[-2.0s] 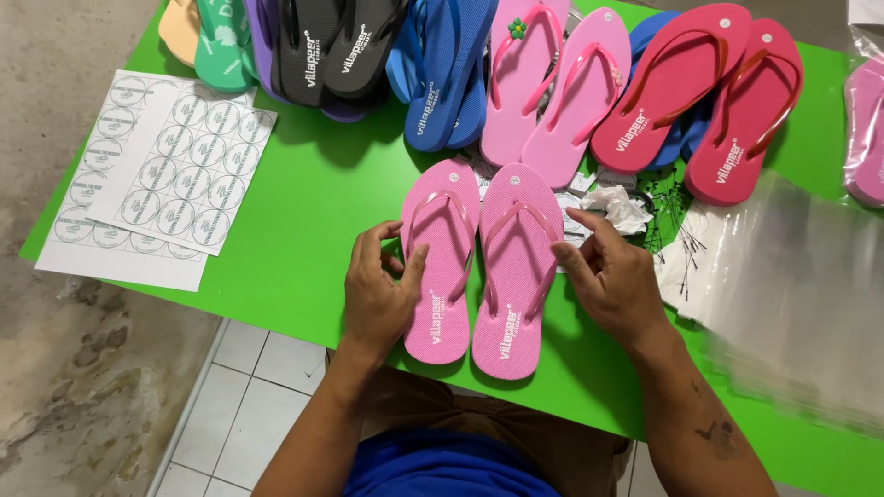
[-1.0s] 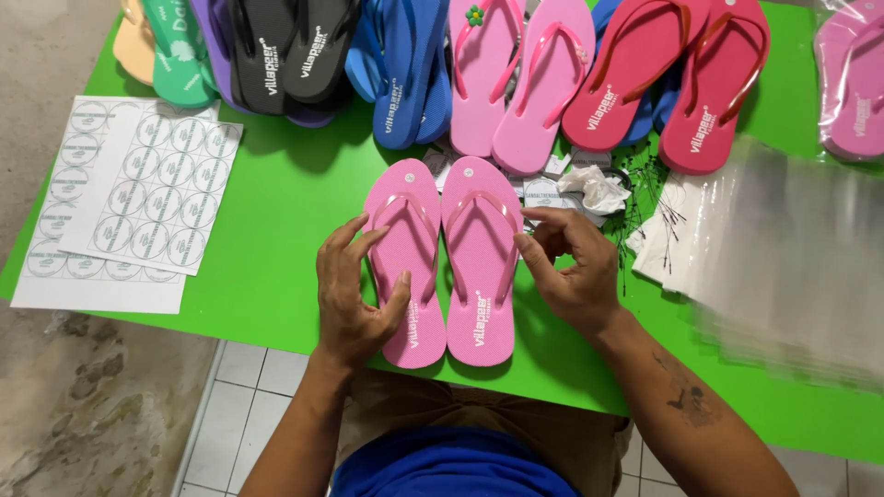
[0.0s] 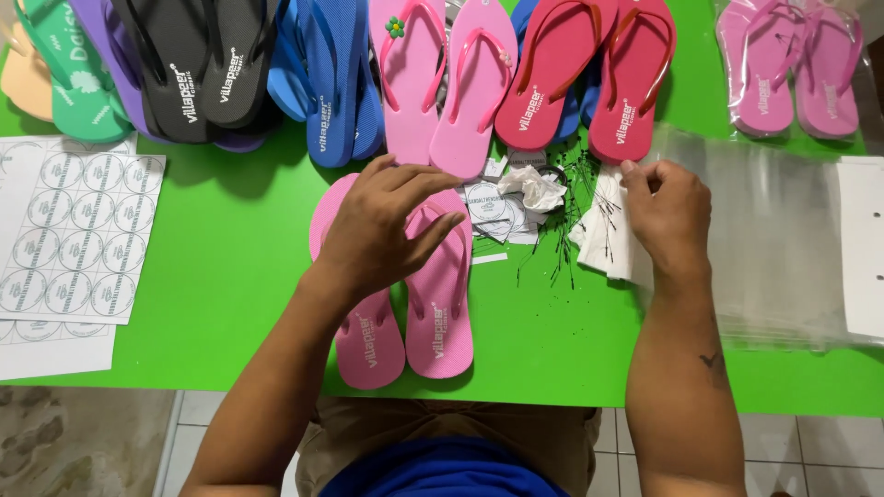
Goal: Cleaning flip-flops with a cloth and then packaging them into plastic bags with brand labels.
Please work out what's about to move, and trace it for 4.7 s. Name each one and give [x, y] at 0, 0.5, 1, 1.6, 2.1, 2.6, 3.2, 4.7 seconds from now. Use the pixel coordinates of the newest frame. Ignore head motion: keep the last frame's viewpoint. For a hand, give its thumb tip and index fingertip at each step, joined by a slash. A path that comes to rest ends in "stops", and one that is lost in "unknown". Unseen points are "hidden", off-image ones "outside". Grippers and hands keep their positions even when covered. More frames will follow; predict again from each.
pink flip-flop: [359, 283] [359, 283] [359, 283] [359, 283] [359, 283] [361, 282] [409, 251] [410, 259]
pink flip-flop: [438, 273] [438, 273] [438, 273] [438, 273] [438, 273] [438, 273] [478, 246] [477, 249]
thin black loop fastener: hidden [604, 185] [626, 171] [494, 219] [472, 231] [437, 246] [476, 233] [454, 239]
left hand: [464, 220]/[459, 184] [469, 206]/[475, 195] [467, 197]/[473, 190] [471, 197]/[473, 179] [468, 214]/[468, 209] [361, 245]/[361, 197] [412, 184]/[418, 161] [432, 239]/[426, 231]
right hand: [625, 164]/[627, 188] [607, 166]/[613, 189] [659, 136]/[648, 147] [507, 216]/[503, 222] [486, 230]/[489, 229] [450, 254]/[453, 252] [492, 237]/[500, 232] [464, 230]/[470, 233]

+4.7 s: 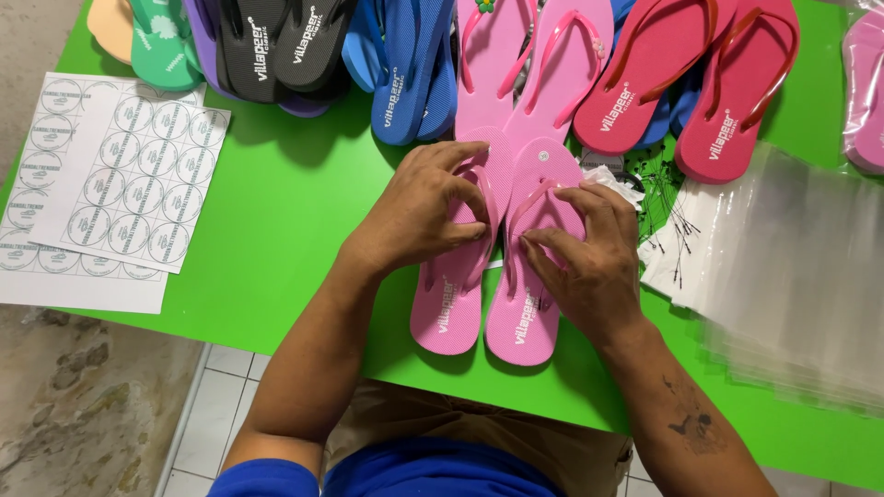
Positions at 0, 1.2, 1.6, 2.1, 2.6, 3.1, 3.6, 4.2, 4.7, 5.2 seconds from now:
thin black loop fastener: [514, 237] [527, 226] [537, 218] [534, 221] [539, 213] [540, 216] [541, 210] [542, 213] [542, 214] hidden
left hand: [489, 234]/[484, 225] [514, 211]/[510, 207] [532, 248]/[546, 210] [528, 230]/[534, 201] [531, 214]/[538, 202] [529, 208]/[543, 180] [531, 208]/[539, 198] [537, 214]/[547, 207] stops
right hand: [525, 230]/[532, 233] [533, 233]/[543, 229] [543, 222]/[552, 215] [543, 225]/[558, 213] [546, 221]/[553, 211] stops

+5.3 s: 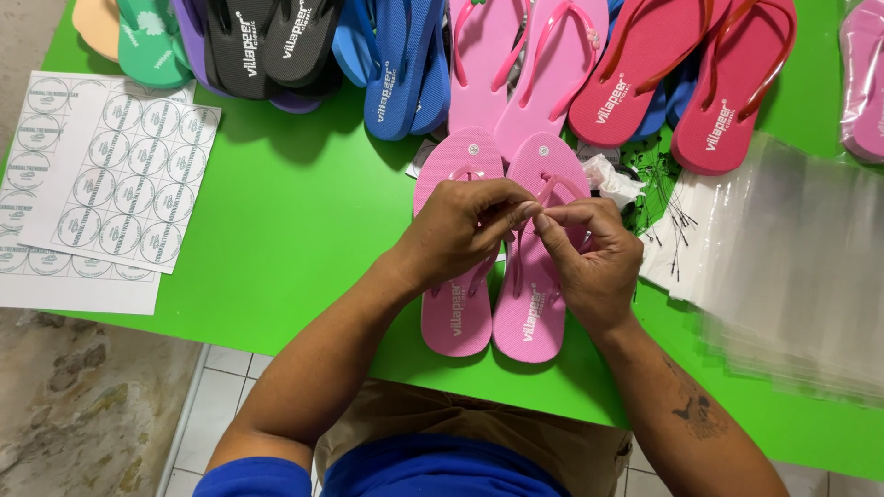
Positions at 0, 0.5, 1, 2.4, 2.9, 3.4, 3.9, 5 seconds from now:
pink flip-flop: [459, 248] [459, 248] [459, 248] [459, 248] [472, 247] [463, 227] [510, 44] [502, 74]
pink flip-flop: [536, 248] [536, 248] [536, 248] [536, 248] [542, 251] [536, 232] [595, 60] [584, 86]
left hand: [532, 204]/[540, 204] [532, 204]/[535, 200] [534, 205]/[533, 203] [536, 203]/[536, 201] [542, 229]/[513, 160] [498, 210]/[510, 134] [545, 29]/outside [547, 243]/[548, 218]
right hand: [538, 216]/[546, 212] [537, 214]/[546, 212] [534, 214]/[543, 212] [537, 214]/[544, 212] [607, 204]/[587, 202] [667, 196]/[644, 191] [663, 199]/[635, 191] [748, 239]/[792, 243]

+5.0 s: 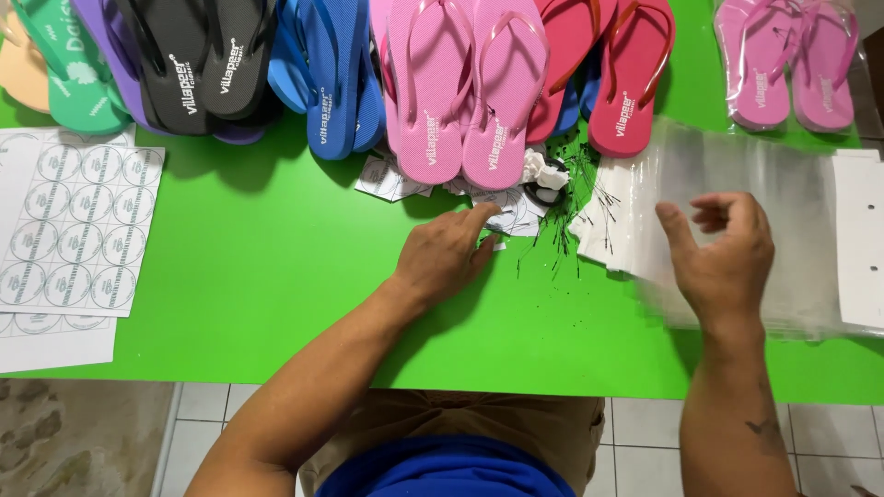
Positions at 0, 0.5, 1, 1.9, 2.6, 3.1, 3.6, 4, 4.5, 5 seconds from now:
clear plastic bag with white header: [757, 224] [752, 225] [663, 256] [579, 276] [404, 281] [390, 286] [398, 283] [394, 285] [385, 281] [385, 281]
left hand: [495, 235]/[493, 212] [497, 232]/[493, 215] [534, 286]/[547, 237] [439, 244]/[457, 234] [263, 266]/[218, 260] [458, 305]/[436, 249] [311, 249]/[255, 194] [353, 229]/[304, 175] [437, 214]/[379, 166] [438, 156]/[419, 168]
right hand: [664, 207]/[700, 206] [697, 226]/[701, 242] [619, 302]/[611, 307] [732, 288]/[729, 311] [526, 292]/[556, 290] [458, 299]/[468, 253] [461, 305]/[482, 246] [449, 314]/[478, 247] [455, 307]/[470, 250] [454, 310]/[472, 252]

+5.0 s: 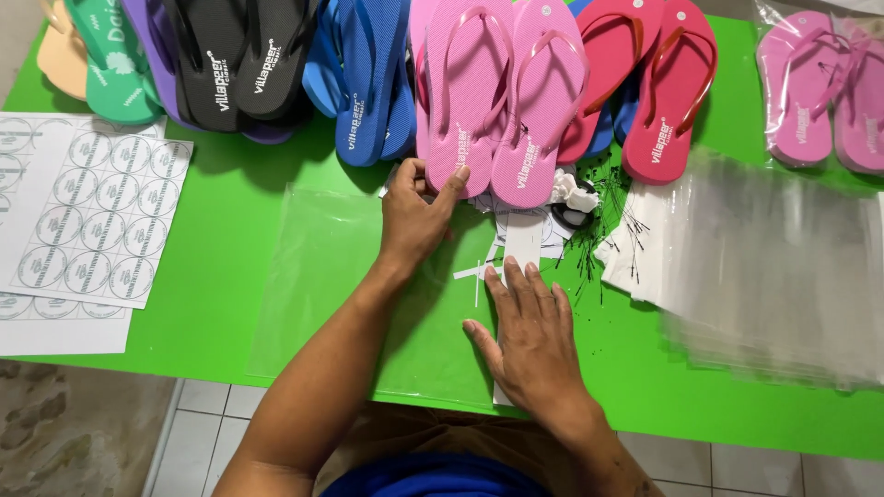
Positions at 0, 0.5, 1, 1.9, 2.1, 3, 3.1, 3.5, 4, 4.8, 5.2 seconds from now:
pink flip-flop: [466, 94] [461, 94] [462, 104] [463, 86] [551, 113] [563, 147] [563, 145] [559, 144] [561, 150] [543, 165] [556, 167]
pink flip-flop: [540, 101] [539, 99] [544, 116] [564, 112] [591, 198] [552, 229] [547, 238] [542, 243] [538, 245] [524, 265] [528, 267]
left hand: [464, 170]/[444, 181] [465, 167]/[444, 172] [486, 195]/[467, 194] [495, 197]/[471, 182] [491, 247]/[483, 212] [473, 181]/[465, 165] [456, 170]/[466, 166] [471, 160]/[464, 183] [472, 162]/[463, 187] [370, 137]/[394, 202] [372, 135]/[420, 163]
right hand: [468, 328]/[491, 270] [533, 189]/[564, 173] [533, 181]/[541, 183] [545, 191]/[548, 186] [697, 174]/[633, 137] [671, 169]/[668, 197] [671, 166]/[666, 192] [669, 162]/[654, 180] [655, 163]/[645, 179] [635, 181]/[632, 182] [655, 174]/[647, 174]

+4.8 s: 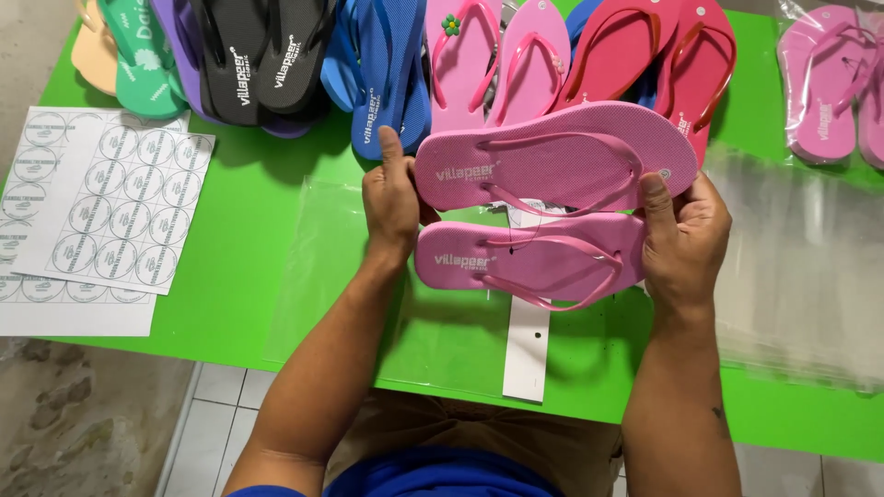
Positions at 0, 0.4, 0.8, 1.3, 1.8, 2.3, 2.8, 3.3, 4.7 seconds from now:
pink flip-flop: [557, 159] [570, 161] [571, 161] [593, 155] [618, 145] [581, 146] [556, 148] [562, 146] [728, 232]
pink flip-flop: [536, 258] [540, 261] [541, 261] [554, 247] [559, 241] [554, 241] [545, 247] [545, 244] [682, 329]
left hand: [387, 130]/[408, 194] [388, 129]/[434, 157] [422, 129]/[432, 153] [471, 170]/[464, 189] [489, 177]/[470, 159] [482, 169]/[480, 169] [468, 145]/[459, 169] [469, 148]/[461, 162] [545, 235]/[540, 242]
right hand: [649, 175]/[646, 177] [669, 168]/[661, 168] [673, 167]/[665, 171] [694, 165]/[683, 180] [738, 168]/[721, 159] [699, 163]/[681, 182] [660, 172]/[644, 193] [675, 174]/[654, 179] [818, 281]/[821, 262]

